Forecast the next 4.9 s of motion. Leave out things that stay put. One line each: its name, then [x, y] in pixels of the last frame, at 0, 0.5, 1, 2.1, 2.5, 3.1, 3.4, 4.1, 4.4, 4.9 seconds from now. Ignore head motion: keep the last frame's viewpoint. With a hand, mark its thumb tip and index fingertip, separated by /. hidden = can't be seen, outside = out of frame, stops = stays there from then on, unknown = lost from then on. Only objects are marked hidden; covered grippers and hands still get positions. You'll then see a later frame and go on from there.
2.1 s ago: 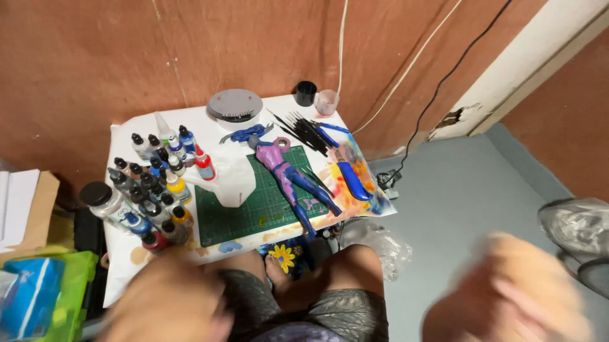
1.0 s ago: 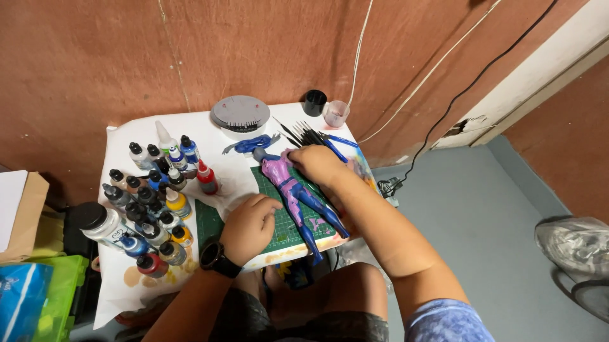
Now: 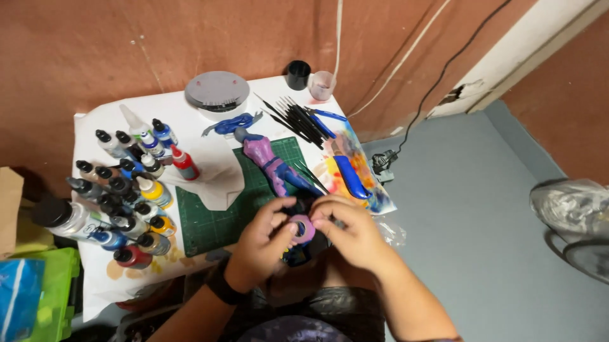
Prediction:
blue and pink action figure: [272, 165] [272, 165] [272, 165] [272, 167] [273, 167] [285, 180] [307, 193] [321, 219] [320, 220] [325, 225]
roll of pink masking tape: [302, 228] [279, 218] [278, 227] [230, 198] [224, 201] stops
left hand: [291, 225]/[296, 205] [289, 229]/[276, 234] [285, 235]/[271, 237] [237, 204]/[222, 198] [272, 210]/[264, 196] [295, 207]/[289, 182] [312, 223]/[310, 197] [325, 248]/[312, 214] [321, 248]/[312, 213] [318, 253]/[316, 218]
right hand: [312, 219]/[313, 222] [317, 225]/[316, 226] [314, 233]/[318, 205] [320, 209]/[350, 165] [314, 200]/[334, 167] [342, 232]/[371, 208] [356, 233]/[359, 228] [328, 242]/[338, 226] [326, 243]/[336, 230] [323, 242]/[345, 229]

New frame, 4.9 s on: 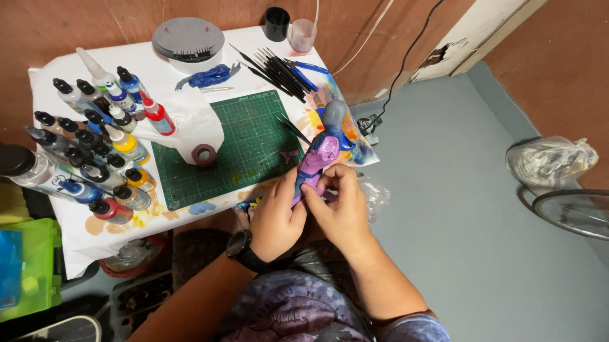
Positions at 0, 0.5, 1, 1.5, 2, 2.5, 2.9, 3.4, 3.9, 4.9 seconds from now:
blue and pink action figure: [308, 174] [302, 173] [300, 189] [297, 199] [292, 203] [296, 202] [304, 183] [303, 173] [299, 171] [263, 112]
left hand: [301, 199]/[299, 165] [308, 195]/[295, 165] [301, 208]/[296, 177] [305, 207]/[312, 190] [295, 214]/[308, 211] [293, 206]/[303, 215] [294, 192]/[306, 198] [304, 190]/[309, 178] [297, 189]/[301, 171] [206, 166]/[206, 160]
right hand: [305, 187]/[327, 174] [308, 202]/[334, 186] [316, 202]/[319, 206] [309, 209]/[319, 212] [297, 218]/[312, 207] [302, 214]/[315, 203] [312, 187]/[318, 185] [307, 186]/[323, 172] [305, 191]/[319, 167] [276, 141]/[288, 138]

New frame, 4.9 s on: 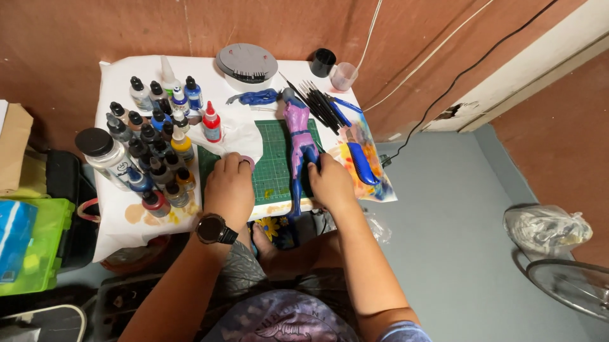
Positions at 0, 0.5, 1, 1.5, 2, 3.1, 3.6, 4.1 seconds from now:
blue and pink action figure: [301, 136] [300, 135] [300, 135] [300, 135] [300, 135] [298, 134] [305, 141] [316, 169]
roll of pink masking tape: [245, 163] [277, 180] [290, 198] [281, 206] [287, 213] hidden [251, 166] [251, 166]
strip of pink tape: hidden hidden hidden [304, 202] [305, 223] hidden hidden [359, 208]
left hand: [244, 176]/[245, 170] [281, 192]/[273, 184] [298, 211]/[288, 200] [291, 205]/[279, 206] [293, 222]/[280, 217] [268, 169]/[258, 163] [286, 167]/[283, 151] [312, 177]/[311, 166]
right hand: [308, 164]/[318, 164] [296, 185]/[297, 168] [304, 198]/[302, 203] [332, 211]/[338, 208] [298, 220]/[297, 215] [315, 185]/[345, 150] [330, 194]/[352, 171] [345, 227]/[370, 202]

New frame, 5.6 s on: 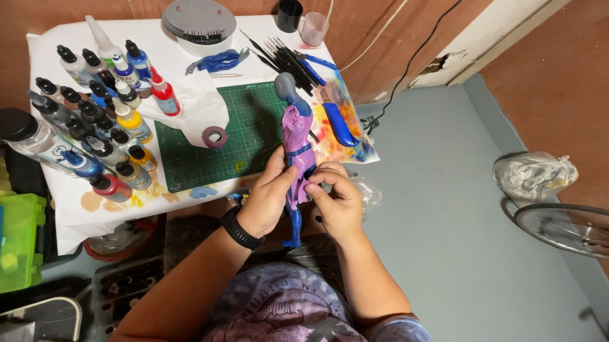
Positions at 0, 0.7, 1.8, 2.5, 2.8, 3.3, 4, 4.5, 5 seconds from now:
blue and pink action figure: [299, 152] [301, 155] [297, 152] [297, 159] [298, 157] [298, 155] [302, 158] [304, 160] [309, 163]
left hand: [292, 164]/[288, 139] [301, 169]/[294, 140] [295, 167]/[285, 139] [294, 173]/[287, 139] [291, 172]/[284, 144] [296, 165]/[291, 136] [298, 171]/[295, 141] [303, 204]/[298, 147] [296, 198]/[299, 156]
right hand: [306, 184]/[312, 178] [302, 183]/[318, 171] [314, 187]/[324, 174] [300, 184]/[301, 179] [302, 183]/[302, 182] [302, 189]/[302, 188] [303, 189]/[306, 188] [306, 187]/[311, 190] [309, 192]/[314, 192]

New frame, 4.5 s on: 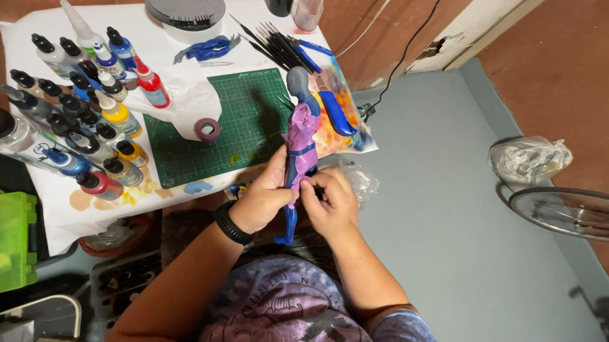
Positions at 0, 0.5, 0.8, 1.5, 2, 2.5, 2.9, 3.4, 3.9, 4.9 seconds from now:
strip of pink tape: [304, 179] [307, 182] [305, 182] [308, 180] [303, 191] [310, 187] [301, 199] [300, 210] [304, 206] [299, 197]
left hand: [301, 196]/[295, 137] [294, 190]/[295, 146] [298, 189]/[297, 141] [302, 183]/[296, 135] [298, 186]/[299, 150] [304, 190]/[303, 152] [298, 191]/[302, 156] [296, 188]/[304, 153] stops
right hand: [304, 179]/[309, 182] [307, 184]/[312, 184] [306, 183]/[311, 183] [307, 179]/[313, 184] [304, 195]/[307, 192] [309, 188]/[316, 180] [306, 200]/[307, 198] [307, 212]/[306, 211] [314, 203]/[321, 201] [293, 201]/[310, 194]

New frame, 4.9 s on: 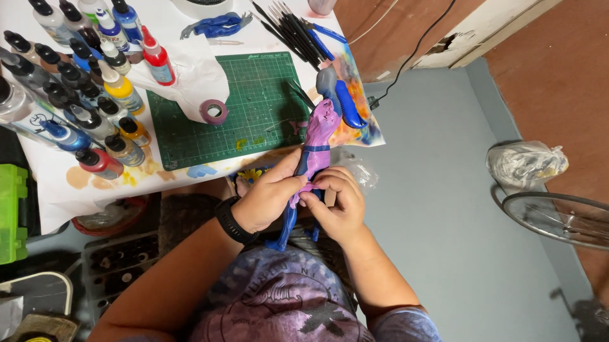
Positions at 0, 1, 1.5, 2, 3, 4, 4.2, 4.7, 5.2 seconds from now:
blue and pink action figure: [315, 150] [325, 160] [323, 161] [319, 154] [321, 152] [320, 161] [318, 159] [309, 145] [305, 142]
left hand: [302, 176]/[308, 142] [315, 200]/[318, 146] [314, 193]/[319, 140] [312, 193]/[313, 143] [306, 175]/[310, 143] [310, 182]/[310, 142] [308, 180]/[308, 142] [298, 169]/[301, 137] [295, 169]/[300, 134]
right hand: [301, 192]/[319, 185] [319, 186]/[325, 187] [320, 185]/[326, 191] [320, 175]/[340, 173] [317, 190]/[340, 166] [310, 190]/[334, 166] [310, 189]/[333, 164] [314, 181]/[324, 160] [308, 187]/[313, 168]

